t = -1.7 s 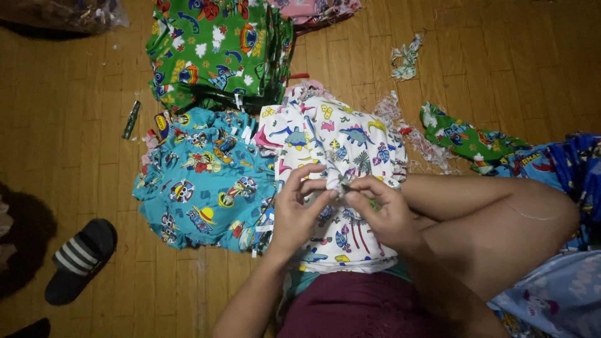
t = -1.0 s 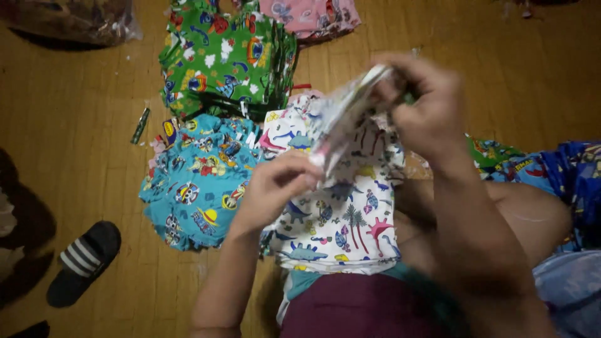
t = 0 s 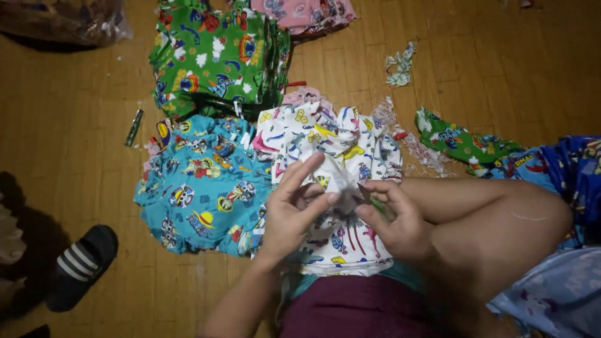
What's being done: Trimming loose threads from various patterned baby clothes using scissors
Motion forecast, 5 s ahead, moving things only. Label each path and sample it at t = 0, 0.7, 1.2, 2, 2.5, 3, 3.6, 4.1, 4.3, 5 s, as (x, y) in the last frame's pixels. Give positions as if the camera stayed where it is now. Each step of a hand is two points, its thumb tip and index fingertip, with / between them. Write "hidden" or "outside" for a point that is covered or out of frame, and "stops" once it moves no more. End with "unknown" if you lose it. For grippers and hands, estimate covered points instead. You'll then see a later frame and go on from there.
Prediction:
white dinosaur-print baby shirt: (331, 169) (333, 166) (332, 168) (335, 164) (332, 167) (333, 167) (334, 166) (335, 164) (335, 167) (308, 175)
left hand: (336, 198)/(318, 154) (339, 203)/(321, 163) (339, 200)/(328, 165) (340, 203)/(332, 167) (330, 189)/(310, 154) (339, 194)/(311, 153) (345, 197)/(326, 158) (344, 197)/(331, 163) (342, 196)/(328, 165) (236, 181)/(242, 171)
right hand: (358, 212)/(361, 187) (342, 213)/(348, 195) (349, 205)/(348, 198) (346, 209)/(350, 196) (350, 215)/(354, 209) (355, 214)/(358, 186) (358, 202)/(357, 192) (350, 207)/(359, 192) (360, 198)/(361, 194) (369, 192)/(368, 191)

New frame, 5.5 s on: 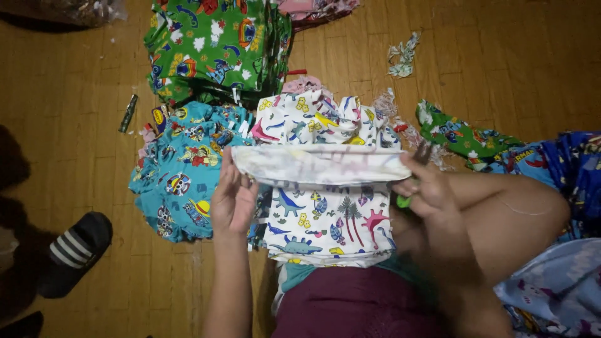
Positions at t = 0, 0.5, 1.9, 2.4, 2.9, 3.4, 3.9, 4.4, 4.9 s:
white dinosaur-print baby shirt: (317, 158) (325, 147) (321, 143) (317, 143) stops
green-handled thread snips: (413, 174) (423, 174) (419, 221) (398, 227) (398, 208) (377, 195) (382, 191) (390, 192) (383, 190)
left hand: (232, 171)/(231, 151) (234, 164)/(236, 150) (335, 174)/(340, 174) (327, 173)/(330, 161) (307, 168)/(313, 158) (305, 174)/(313, 168) (325, 173)/(314, 166) (345, 171)/(317, 156) (351, 185)/(317, 157)
right hand: (401, 157)/(403, 164) (422, 149)/(417, 140) (397, 224)/(393, 183) (372, 233)/(384, 181) (374, 212)/(386, 186) (352, 204)/(362, 184) (361, 201)/(366, 178) (366, 200)/(371, 179) (364, 199)/(366, 184)

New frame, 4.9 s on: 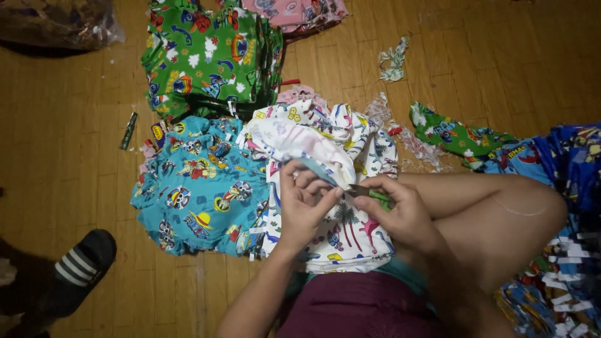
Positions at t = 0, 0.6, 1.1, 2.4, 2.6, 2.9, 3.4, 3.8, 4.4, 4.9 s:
white dinosaur-print baby shirt: (303, 147) (305, 150) (311, 152) (322, 157) (323, 156) (320, 156) (319, 164) (319, 161) (321, 158) (320, 156)
green-handled thread snips: (373, 195) (381, 194) (384, 210) (389, 229) (388, 227) (379, 232) (392, 226) (395, 221) (392, 202) (373, 196)
left hand: (340, 192)/(306, 165) (343, 195)/(311, 158) (330, 179)/(302, 140) (335, 170)/(322, 181) (326, 167)/(325, 175) (351, 172)/(329, 184) (308, 171)/(288, 159) (325, 182)/(294, 147) (345, 193)/(295, 146) (347, 196)/(299, 150)
right hand: (355, 205)/(356, 190) (360, 192)/(361, 186) (360, 213)/(362, 200) (369, 236)/(367, 222) (370, 232)/(368, 220) (362, 235)/(358, 226) (369, 226)/(369, 216) (366, 222)/(372, 213) (370, 208)/(375, 186) (354, 207)/(355, 191)

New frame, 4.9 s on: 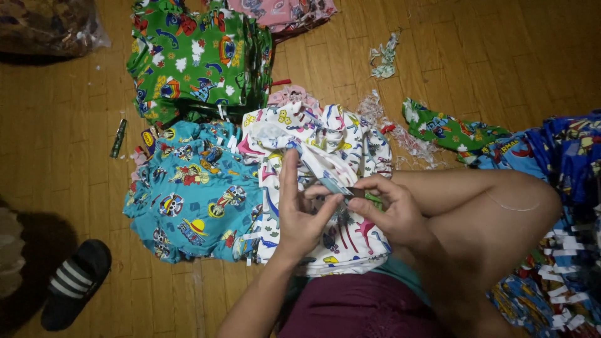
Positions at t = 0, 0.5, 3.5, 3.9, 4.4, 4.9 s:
white dinosaur-print baby shirt: (312, 158) (311, 155) (320, 204) (317, 196) (323, 185) (325, 197)
green-handled thread snips: (366, 196) (370, 199) hidden (417, 164) (426, 140) (360, 159)
left hand: (340, 197)/(290, 152) (339, 197)/(296, 158) (246, 294)/(255, 256) (234, 138)/(238, 138) (229, 120)/(227, 116) (320, 135)/(307, 111)
right hand: (347, 207)/(348, 192) (352, 207)/(356, 192) (424, 224)/(414, 244) (402, 144)/(400, 151) (413, 128)/(422, 132) (354, 162)/(357, 141)

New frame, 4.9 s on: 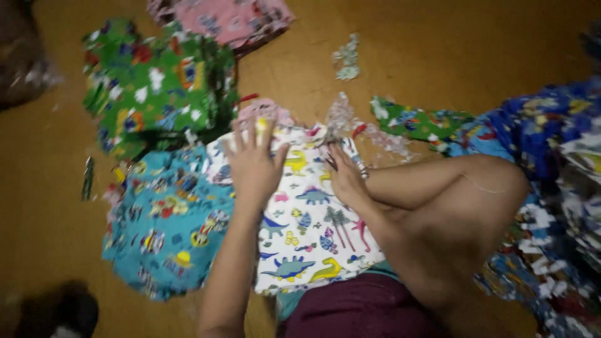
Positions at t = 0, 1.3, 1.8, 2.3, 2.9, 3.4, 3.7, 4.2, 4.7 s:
green-handled thread snips: (334, 164) hidden outside (414, 201) (362, 207) (359, 205) (355, 202) (336, 209) (335, 185)
green cartoon-print baby garment: (415, 123) (504, 87) (461, 73) (291, 219) (281, 225) (290, 220) (288, 220) (284, 222) (297, 217)
left hand: (290, 148)/(275, 126) (283, 151)/(260, 127) (299, 154)/(297, 140) (242, 193)/(235, 177) (262, 212)/(262, 210) (291, 215)/(283, 219) (297, 220)/(290, 224) (257, 206)/(250, 212) (295, 222)/(289, 218)
right hand: (329, 168)/(329, 147) (538, 40)/(537, 30) (570, 35)/(583, 5) (402, 218)/(398, 205) (339, 213)/(331, 203) (336, 209)/(330, 200) (334, 208)/(328, 200) (322, 217)/(314, 205) (312, 204)/(312, 173)

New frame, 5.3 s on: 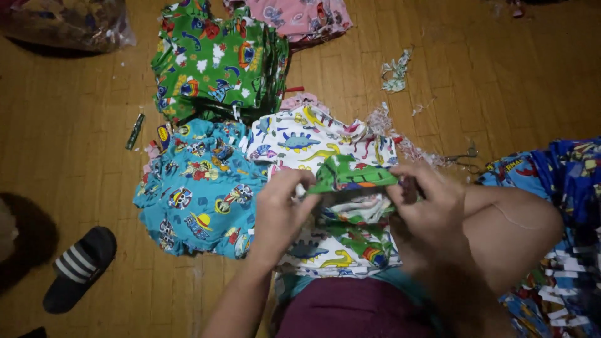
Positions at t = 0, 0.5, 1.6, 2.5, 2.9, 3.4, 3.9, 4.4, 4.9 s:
green-handled thread snips: (409, 190) (377, 226) (420, 196) (419, 206) (401, 240) (403, 235) (418, 201) (399, 188) (393, 211)
green cartoon-print baby garment: (352, 197) (347, 200) (366, 225) (379, 214) (360, 204) (354, 211) (365, 221) (339, 202) (325, 192)
left hand: (321, 191)/(314, 187) (324, 192)/(308, 174) (336, 184)/(349, 166) (378, 216)/(376, 203) (348, 191)/(342, 175) (337, 211)/(332, 194) (335, 212)/(349, 214) (355, 210)/(344, 185) (357, 203)/(348, 191)
right hand: (388, 183)/(387, 175) (351, 235)/(357, 204) (388, 209)/(389, 180) (402, 215)/(403, 202) (380, 250)/(384, 229) (383, 250)/(381, 239) (389, 221)/(390, 210) (389, 197)/(398, 166) (373, 226)/(383, 198)

